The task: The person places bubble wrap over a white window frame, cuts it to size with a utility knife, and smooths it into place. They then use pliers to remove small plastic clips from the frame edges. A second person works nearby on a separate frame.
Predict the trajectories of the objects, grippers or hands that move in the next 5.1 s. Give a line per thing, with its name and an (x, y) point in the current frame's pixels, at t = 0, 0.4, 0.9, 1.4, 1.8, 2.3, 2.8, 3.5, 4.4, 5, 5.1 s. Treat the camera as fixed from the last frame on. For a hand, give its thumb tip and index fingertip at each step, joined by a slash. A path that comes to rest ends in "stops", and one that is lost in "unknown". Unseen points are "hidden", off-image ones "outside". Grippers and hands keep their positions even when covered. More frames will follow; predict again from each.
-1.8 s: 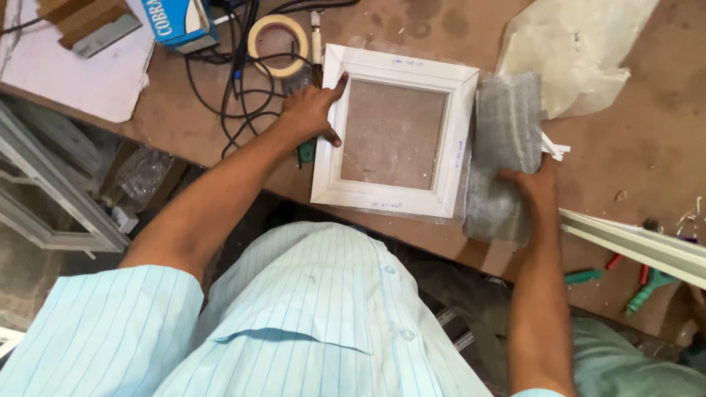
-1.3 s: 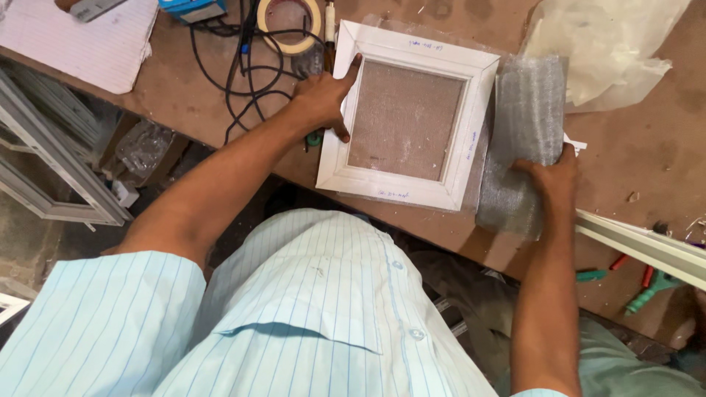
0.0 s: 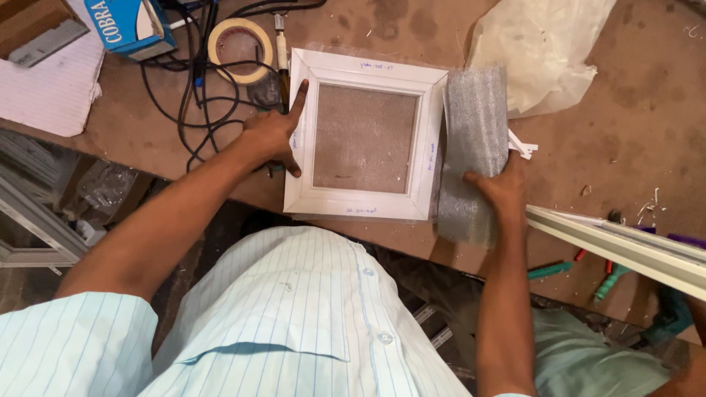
roll of grey mesh sheet: (473, 153) (469, 155) (476, 154) (479, 150) (479, 148) (483, 156) (486, 152) (487, 150) (488, 150) (500, 145) (498, 144)
left hand: (295, 177)/(303, 80) (296, 177)/(303, 81) (295, 179)/(299, 81) (296, 179)/(305, 80) (297, 178)/(303, 81) (299, 179)/(306, 82) (302, 175)/(309, 76) (302, 173)/(311, 70) (302, 171)/(308, 71) (305, 162)/(310, 63) (305, 162)/(305, 65)
right hand: (468, 176)/(505, 145) (465, 178)/(500, 154) (472, 172)/(505, 154) (467, 169)/(472, 120) (447, 164)/(482, 111) (451, 167)/(502, 118) (454, 166)/(504, 121) (455, 166)/(502, 122) (456, 169)/(501, 119) (464, 170)/(510, 119) (463, 173)/(508, 120)

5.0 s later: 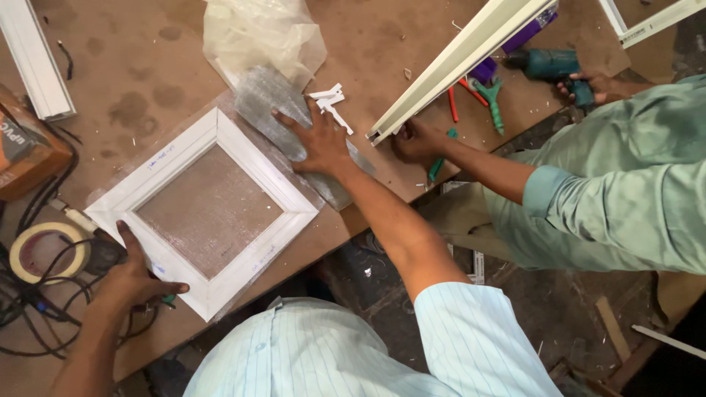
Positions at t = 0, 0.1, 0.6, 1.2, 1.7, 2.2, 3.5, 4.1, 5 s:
roll of grey mesh sheet: (293, 132) (292, 133) (290, 141) (288, 139) (289, 150) (289, 143) (284, 137) stops
left hand: (181, 292)/(106, 229) (180, 292)/(104, 233) (190, 299)/(111, 240) (184, 303)/(106, 235) (182, 302)/(95, 236) (182, 305)/(103, 239) (175, 300)/(97, 238) stops

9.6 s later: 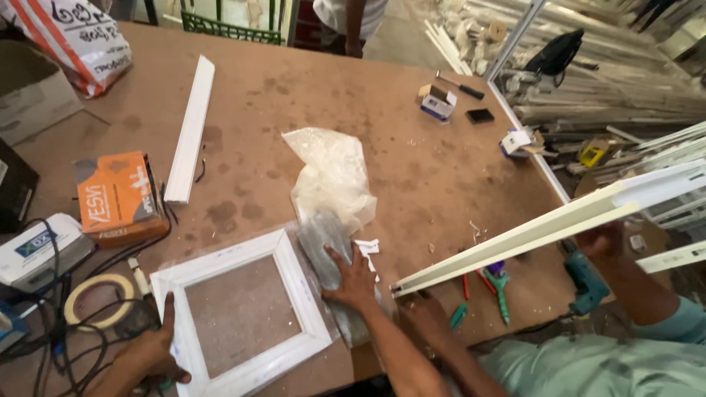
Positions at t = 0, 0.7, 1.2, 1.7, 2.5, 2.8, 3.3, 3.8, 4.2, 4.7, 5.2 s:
left hand: (183, 379)/(162, 294) (184, 376)/(163, 294) (194, 383)/(174, 296) (197, 380)/(178, 296) (191, 390)/(172, 302) (189, 392)/(172, 303) (185, 391)/(164, 303) (189, 393)/(167, 303) (190, 392)/(167, 303) (192, 380)/(164, 302) (193, 380)/(168, 300)
right hand: (324, 294)/(328, 244) (324, 298)/(330, 249) (330, 300)/(333, 249) (332, 300)/(336, 252) stops

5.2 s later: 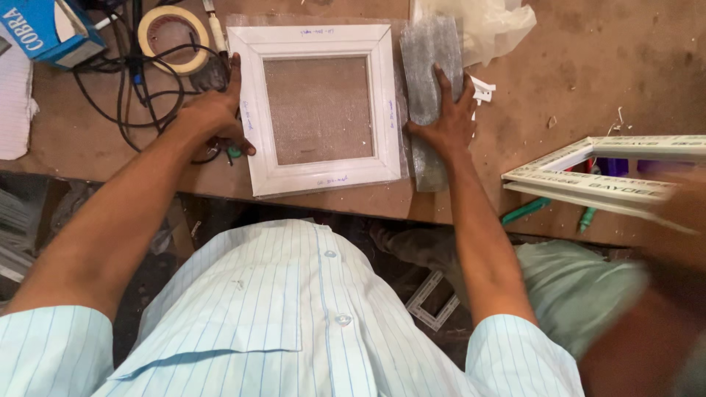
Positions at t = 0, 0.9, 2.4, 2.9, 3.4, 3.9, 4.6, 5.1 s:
roll of grey mesh sheet: (435, 101) (451, 110) stops
green utility knife: (524, 211) hidden (552, 216) (540, 220) (424, 278) (400, 191) (381, 139) (400, 137)
left hand: (249, 155)/(225, 54) (247, 155)/(223, 54) (249, 154)/(230, 59) (249, 167)/(231, 66) (255, 175)/(235, 69) (254, 173)/(234, 68) (247, 173)/(232, 73) (247, 175)/(230, 70)
right hand: (410, 132)/(440, 67) (468, 83)/(428, 78) (484, 80)/(423, 71) (499, 105)/(447, 90) (487, 105)/(433, 95) (485, 104)/(434, 90) (425, 140)/(418, 110) (422, 141)/(417, 111)

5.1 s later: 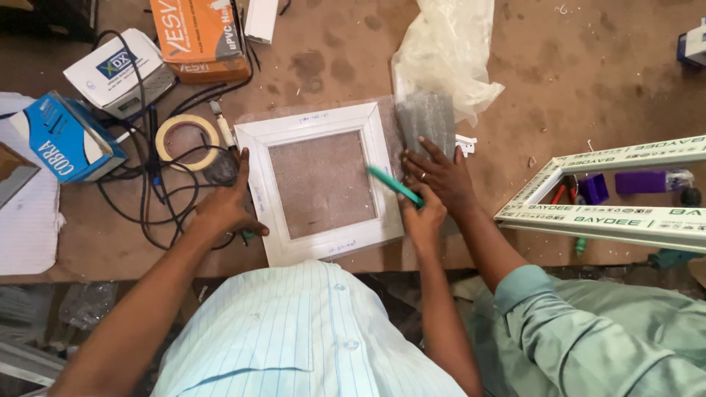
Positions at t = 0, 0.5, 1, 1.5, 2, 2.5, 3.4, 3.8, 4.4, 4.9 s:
roll of grey mesh sheet: (428, 160) (428, 160) (428, 160) (428, 160) (439, 159) (441, 153) (432, 155) stops
green utility knife: (395, 185) (390, 134) (362, 122) (373, 123) (380, 120) (394, 122) (394, 141) (394, 130) (384, 125) (382, 124)
left hand: (264, 237)/(242, 150) (266, 240)/(244, 151) (263, 209)/(260, 145) (398, 65)/(401, 59) (365, 113)/(361, 104) (373, 123)/(382, 104) (376, 124)/(378, 105) (375, 123)/(378, 103) (375, 122)/(377, 105) (372, 122)/(365, 113)
right hand: (415, 186)/(406, 161) (433, 178)/(420, 166) (437, 174)/(424, 151) (440, 178)/(429, 150) (435, 174)/(434, 138) (445, 176)/(427, 148) (395, 154)/(404, 143) (391, 139)/(399, 137) (383, 142)/(393, 133) (387, 149)/(396, 134)

